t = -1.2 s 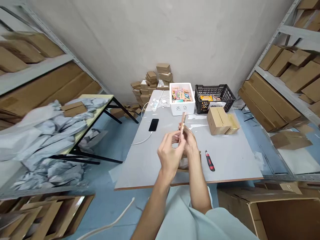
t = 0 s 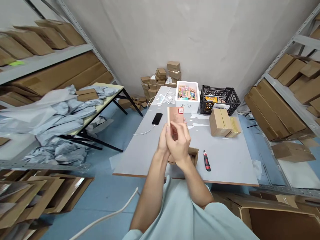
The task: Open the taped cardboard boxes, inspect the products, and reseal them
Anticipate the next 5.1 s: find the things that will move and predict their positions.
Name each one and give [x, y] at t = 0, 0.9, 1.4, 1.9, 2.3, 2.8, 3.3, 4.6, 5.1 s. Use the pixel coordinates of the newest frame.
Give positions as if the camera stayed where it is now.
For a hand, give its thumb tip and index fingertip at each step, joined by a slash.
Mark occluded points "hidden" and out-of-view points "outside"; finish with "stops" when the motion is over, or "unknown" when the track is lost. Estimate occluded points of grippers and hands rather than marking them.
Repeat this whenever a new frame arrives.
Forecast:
pink booklet: [175, 119] [189, 122] [179, 138] [183, 151] [186, 150] [189, 153] [197, 151] hidden hidden
open cardboard box with plastic wrap inside: [189, 157] [189, 157] [189, 157] [189, 157] [189, 157] [189, 157] [189, 157] [182, 156] [160, 166]
left hand: [173, 121]/[179, 120] [193, 132]/[193, 129] [171, 138]/[170, 138] [174, 150]/[175, 148] [179, 150]/[178, 153] [184, 150]/[186, 147] [201, 166]/[198, 156] [172, 149]/[173, 154] unknown
right hand: [168, 127]/[168, 122] [188, 118]/[178, 121] [189, 138]/[186, 137] [193, 151]/[191, 150] [192, 152]/[192, 154] [196, 152]/[191, 154] unknown

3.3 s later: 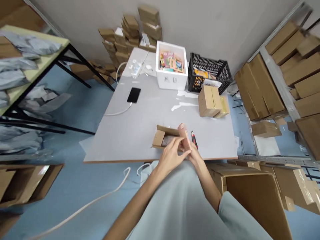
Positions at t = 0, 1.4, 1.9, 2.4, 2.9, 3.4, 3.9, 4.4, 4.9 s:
open cardboard box with plastic wrap inside: [166, 138] [169, 141] [147, 150] [79, 185] outside outside outside outside outside
left hand: [189, 151]/[185, 141] [155, 133]/[156, 138] unknown

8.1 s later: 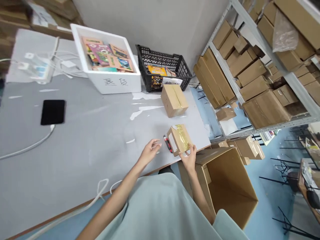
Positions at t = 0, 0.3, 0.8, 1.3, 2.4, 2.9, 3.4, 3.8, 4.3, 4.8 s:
small flat cardboard box with yellow tape: [179, 139] [140, 155] [120, 165] [174, 151] [138, 160] [139, 153] [141, 150] stops
right hand: [179, 153]/[187, 143] [147, 172]/[151, 154] [140, 174]/[131, 156] [175, 176]/[184, 156] [159, 166]/[150, 151] [152, 158]/[152, 142] [155, 155]/[156, 147] [155, 157]/[156, 152] [149, 149]/[153, 139] [148, 146]/[150, 139]

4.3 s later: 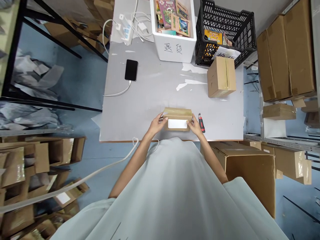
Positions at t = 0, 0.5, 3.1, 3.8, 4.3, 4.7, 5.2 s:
larger taped cardboard box: [221, 77] [221, 77] [221, 77] [221, 77] [212, 76] [205, 71] [206, 70]
left hand: [166, 118]/[164, 112] [167, 116]/[165, 110] [159, 117]/[159, 116] [212, 92]/[207, 87] [209, 88]/[204, 86] [205, 83]/[202, 82] [170, 103]/[160, 95]
right hand: [185, 121]/[190, 113] [186, 118]/[188, 112] [183, 127]/[185, 121] [218, 88]/[230, 86] [210, 90]/[218, 86] [204, 81]/[213, 77] [197, 123]/[204, 116]

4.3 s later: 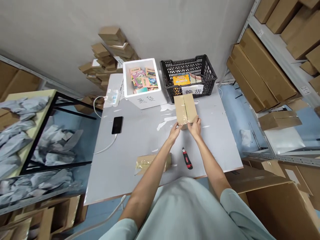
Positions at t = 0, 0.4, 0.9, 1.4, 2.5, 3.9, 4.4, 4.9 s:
small flat cardboard box with yellow tape: [152, 163] [152, 163] [152, 163] [151, 165] [150, 164] [157, 164] [152, 164] [161, 162]
larger taped cardboard box: [186, 110] [178, 108] [180, 109] stops
red and black utility knife: [187, 159] [187, 159] [186, 155] [172, 154] [137, 169] [175, 163] [178, 165] [162, 169]
left hand: [182, 123]/[180, 121] [177, 121]/[176, 119] [144, 151]/[137, 144] [143, 167]/[142, 155] [147, 170]/[151, 156] [149, 164]/[144, 162] [142, 164]/[139, 161] [157, 167]/[155, 165]
right hand: [188, 122]/[197, 115] [179, 116]/[189, 109] [185, 159]/[192, 148] [177, 156]/[179, 150] [146, 166]/[152, 162] [174, 164]/[176, 163] [176, 158]/[175, 161] [167, 164]/[168, 160]

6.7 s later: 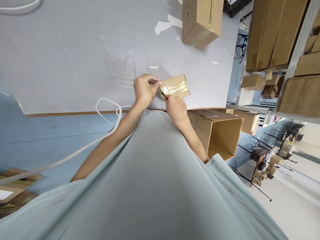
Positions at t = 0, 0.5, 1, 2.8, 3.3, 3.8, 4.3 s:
small flat cardboard box with yellow tape: [174, 88] [173, 88] [170, 89] [176, 87] [176, 89] [163, 91] [166, 89]
red and black utility knife: [165, 97] [169, 101] [173, 104] [189, 91] [189, 99] [181, 95] [186, 87]
left hand: [162, 81]/[160, 81] [158, 83]/[156, 83] [156, 83]/[154, 82] [189, 97]/[186, 86] [190, 100]/[185, 88] [164, 105]/[157, 86] [158, 94]/[149, 84]

